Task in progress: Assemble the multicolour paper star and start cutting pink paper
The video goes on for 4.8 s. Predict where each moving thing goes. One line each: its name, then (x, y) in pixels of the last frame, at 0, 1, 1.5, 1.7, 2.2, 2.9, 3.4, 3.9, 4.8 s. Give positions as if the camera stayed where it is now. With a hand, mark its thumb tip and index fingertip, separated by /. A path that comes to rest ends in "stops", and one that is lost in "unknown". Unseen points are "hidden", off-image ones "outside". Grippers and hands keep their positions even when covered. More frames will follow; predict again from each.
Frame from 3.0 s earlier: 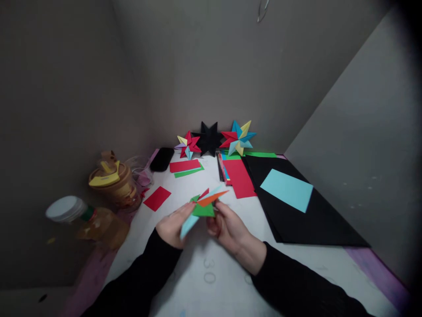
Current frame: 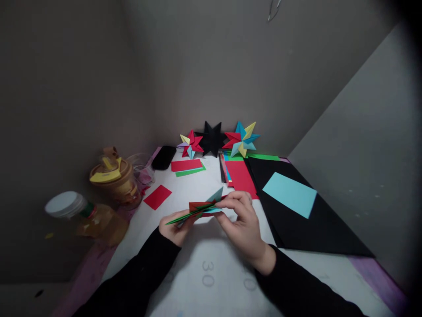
green, orange, red and light blue paper star: (201, 210) (202, 206) (198, 203) (200, 206) (204, 207) (205, 212) (195, 196) (205, 208) (211, 222)
left hand: (195, 217)/(198, 211) (183, 219)/(192, 203) (178, 213)/(188, 202) (182, 215)/(192, 206) (184, 221)/(193, 205) (187, 229)/(204, 216) (186, 206)/(184, 214) (195, 215)/(194, 225) (203, 226)/(203, 232)
right hand: (219, 209)/(217, 206) (214, 207)/(209, 203) (209, 211)/(201, 201) (206, 216)/(201, 208) (209, 214)/(210, 213) (210, 202)/(205, 195) (222, 195)/(223, 185) (220, 205)/(216, 200) (221, 210)/(216, 215)

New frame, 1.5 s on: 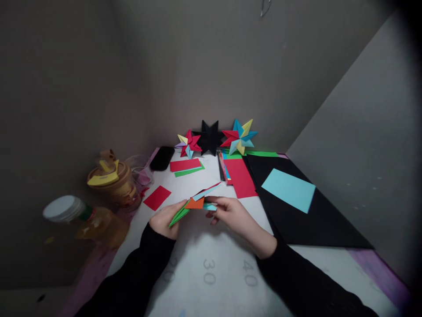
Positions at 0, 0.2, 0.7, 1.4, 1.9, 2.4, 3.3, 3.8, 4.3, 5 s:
green, orange, red and light blue paper star: (196, 203) (199, 206) (202, 206) (204, 211) (194, 195) (204, 207) (210, 221) (204, 208) (201, 199) (203, 209)
left hand: (177, 213)/(187, 202) (182, 215)/(191, 205) (184, 221)/(192, 204) (187, 229)/(203, 215) (185, 206)/(183, 214) (194, 214)/(194, 224) (202, 225)/(203, 231) (192, 208)/(191, 221) (187, 207)/(193, 203) (197, 217)/(200, 210)
right hand: (208, 210)/(200, 200) (205, 215)/(200, 207) (208, 213)/(208, 212) (208, 201)/(204, 194) (220, 193)/(221, 183) (218, 203)/(214, 199) (220, 208)/(215, 214) (217, 198)/(226, 178) (213, 202)/(207, 200) (214, 208)/(218, 210)

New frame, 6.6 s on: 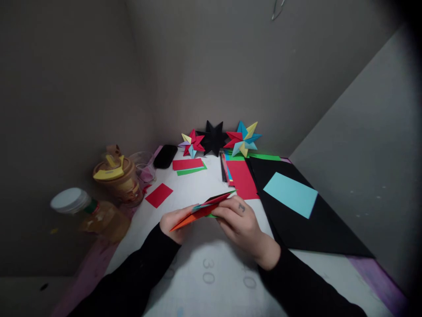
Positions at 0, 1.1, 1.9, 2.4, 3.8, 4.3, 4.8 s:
left hand: (195, 217)/(199, 207) (191, 218)/(199, 205) (188, 213)/(196, 204) (190, 217)/(199, 205) (195, 222)/(209, 212) (200, 224)/(208, 217) (194, 209)/(195, 220)
right hand: (221, 213)/(209, 214) (218, 209)/(215, 209) (220, 212)/(211, 205) (217, 210)/(210, 208) (222, 212)/(214, 212) (218, 207)/(219, 209) (225, 193)/(229, 179)

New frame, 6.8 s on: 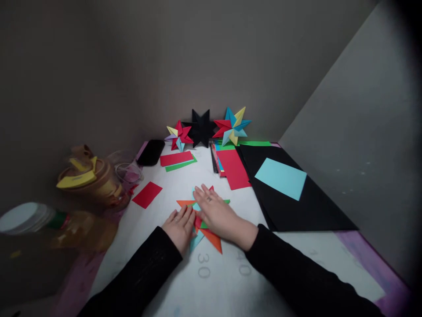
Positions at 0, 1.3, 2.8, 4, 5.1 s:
green, orange, red and light blue paper star: (201, 219) (209, 218) (208, 215) (195, 201) (194, 208)
left hand: (192, 229)/(195, 213) (206, 220)/(210, 200) (195, 222)/(190, 216) (191, 209)/(194, 206) (193, 219)/(197, 211)
right hand: (200, 211)/(194, 194) (214, 231)/(207, 226) (232, 203)/(238, 202) (217, 185)/(219, 170) (214, 199)/(210, 198)

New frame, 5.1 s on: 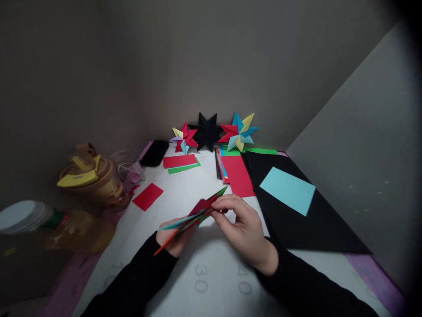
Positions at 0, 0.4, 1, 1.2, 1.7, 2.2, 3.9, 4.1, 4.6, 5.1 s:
green, orange, red and light blue paper star: (194, 217) (191, 213) (188, 207) (191, 207) (197, 213) (197, 215) (201, 218) (196, 211) (198, 219) (200, 220)
left hand: (193, 227)/(198, 219) (189, 221)/(194, 213) (187, 217)/(189, 211) (189, 218)/(190, 210) (196, 223)/(198, 215) (196, 224)/(199, 219) unknown
right hand: (217, 210)/(213, 209) (215, 208)/(211, 209) (211, 210)/(206, 201) (211, 207)/(203, 200) (210, 205)/(208, 202) (209, 206)/(211, 207) (215, 201)/(216, 209) (215, 204)/(215, 209) (212, 209)/(211, 210) (201, 220)/(201, 211)

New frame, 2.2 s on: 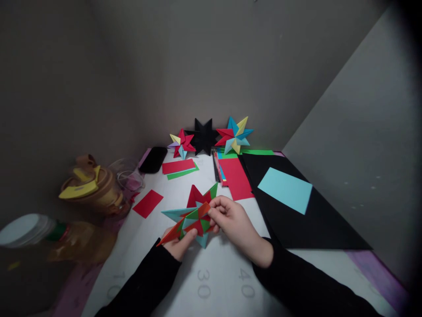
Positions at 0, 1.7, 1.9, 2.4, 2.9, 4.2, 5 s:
green, orange, red and light blue paper star: (196, 219) (200, 223) (195, 216) (197, 223) (200, 224) (202, 231) (199, 218)
right hand: (208, 210)/(210, 211) (213, 205)/(215, 212) (213, 208)/(214, 213) (210, 213)/(209, 214) (201, 224)/(201, 216) (209, 224)/(205, 229) (211, 231)/(203, 223)

